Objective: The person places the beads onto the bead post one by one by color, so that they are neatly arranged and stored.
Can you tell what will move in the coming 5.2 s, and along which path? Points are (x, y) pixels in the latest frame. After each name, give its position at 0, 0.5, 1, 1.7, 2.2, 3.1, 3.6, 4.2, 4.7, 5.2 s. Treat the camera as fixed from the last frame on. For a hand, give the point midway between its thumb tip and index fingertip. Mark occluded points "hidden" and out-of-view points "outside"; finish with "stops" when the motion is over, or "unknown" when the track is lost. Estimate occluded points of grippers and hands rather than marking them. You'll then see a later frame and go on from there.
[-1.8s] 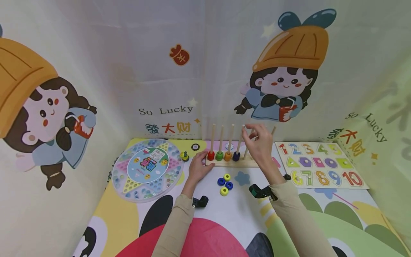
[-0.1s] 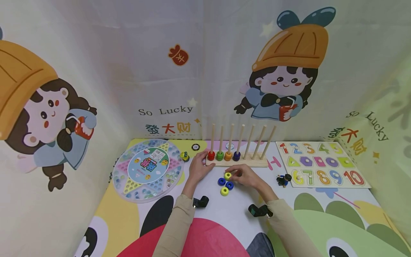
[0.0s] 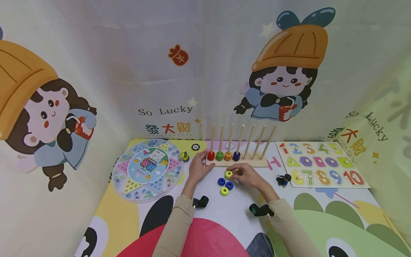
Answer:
yellow ring bead: (229, 174) (235, 163) (244, 144) (254, 124) (244, 159) stops
yellow ring bead: (224, 191) (224, 191) (224, 191) (224, 191) (224, 191) (224, 191) (220, 195) (221, 189) (238, 167) (250, 141)
right hand: (229, 176) (236, 164) (245, 145) (255, 125) (254, 136) (228, 191) (220, 197) (222, 193) (239, 170) (251, 142)

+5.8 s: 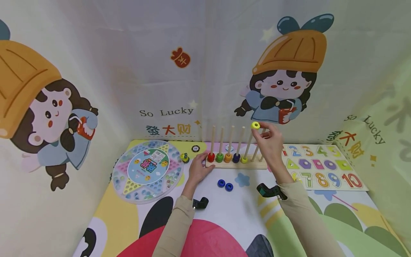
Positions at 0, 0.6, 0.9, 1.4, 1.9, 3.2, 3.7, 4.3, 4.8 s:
yellow ring bead: (256, 126) (245, 157) stops
blue ring bead: (229, 187) (229, 187) (229, 187) (229, 187) (233, 182) (255, 145) (261, 131) (262, 135) (253, 160)
right hand: (256, 126) (249, 147) (237, 173) (228, 190) (234, 185) (256, 147) (265, 133) (268, 128) (260, 143)

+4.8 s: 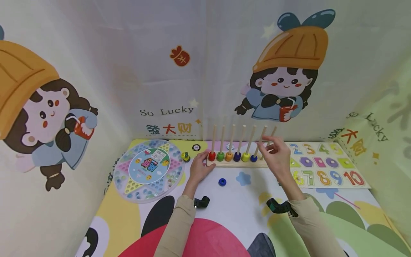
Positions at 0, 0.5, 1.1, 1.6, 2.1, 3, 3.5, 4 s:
blue ring bead: (222, 182) (222, 182) (223, 182) (226, 178) (237, 171) (250, 159) (256, 147) (262, 129)
right hand: (261, 142) (233, 176) (222, 184) (226, 180) (236, 172) (250, 161) (256, 149) (263, 130)

